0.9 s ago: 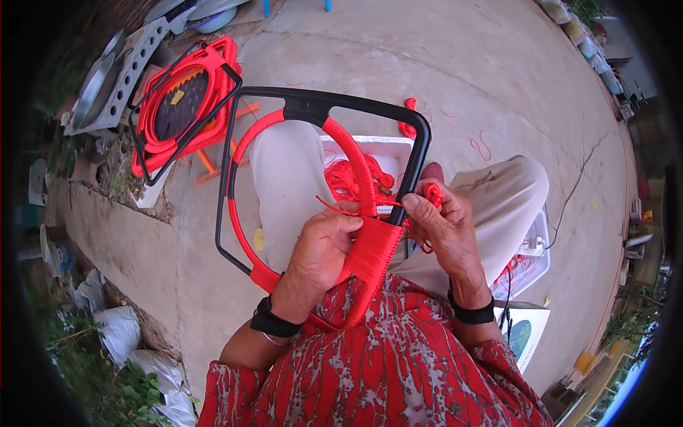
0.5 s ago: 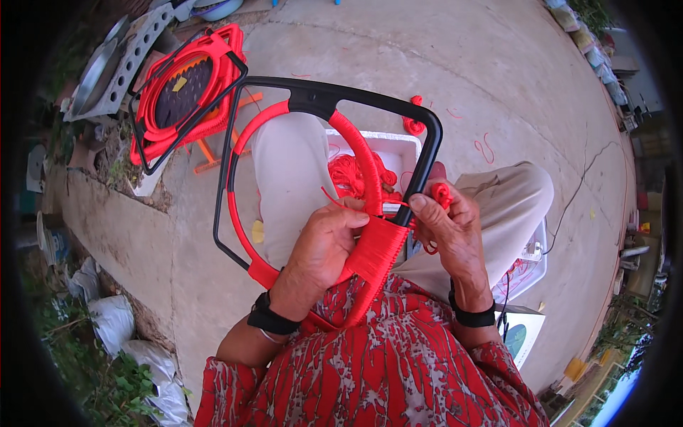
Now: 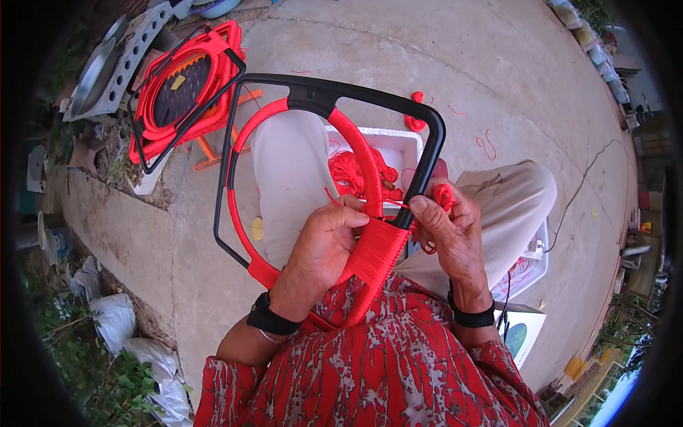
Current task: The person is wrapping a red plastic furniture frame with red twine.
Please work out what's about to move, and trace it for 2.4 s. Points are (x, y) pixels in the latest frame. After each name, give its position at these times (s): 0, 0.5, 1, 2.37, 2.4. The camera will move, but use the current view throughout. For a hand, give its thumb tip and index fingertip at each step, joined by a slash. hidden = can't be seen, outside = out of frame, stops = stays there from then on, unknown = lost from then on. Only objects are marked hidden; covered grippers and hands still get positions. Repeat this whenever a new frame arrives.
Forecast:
red and black plastic furniture frame: (328, 194) (325, 202) (321, 201) stops
small bundle of red twine: (443, 197) (436, 204) (432, 197) (432, 214) (432, 214)
right hand: (416, 200)/(421, 211) (410, 209)/(411, 215) (409, 199)/(412, 213) (405, 217)/(410, 209) (404, 219)/(410, 211)

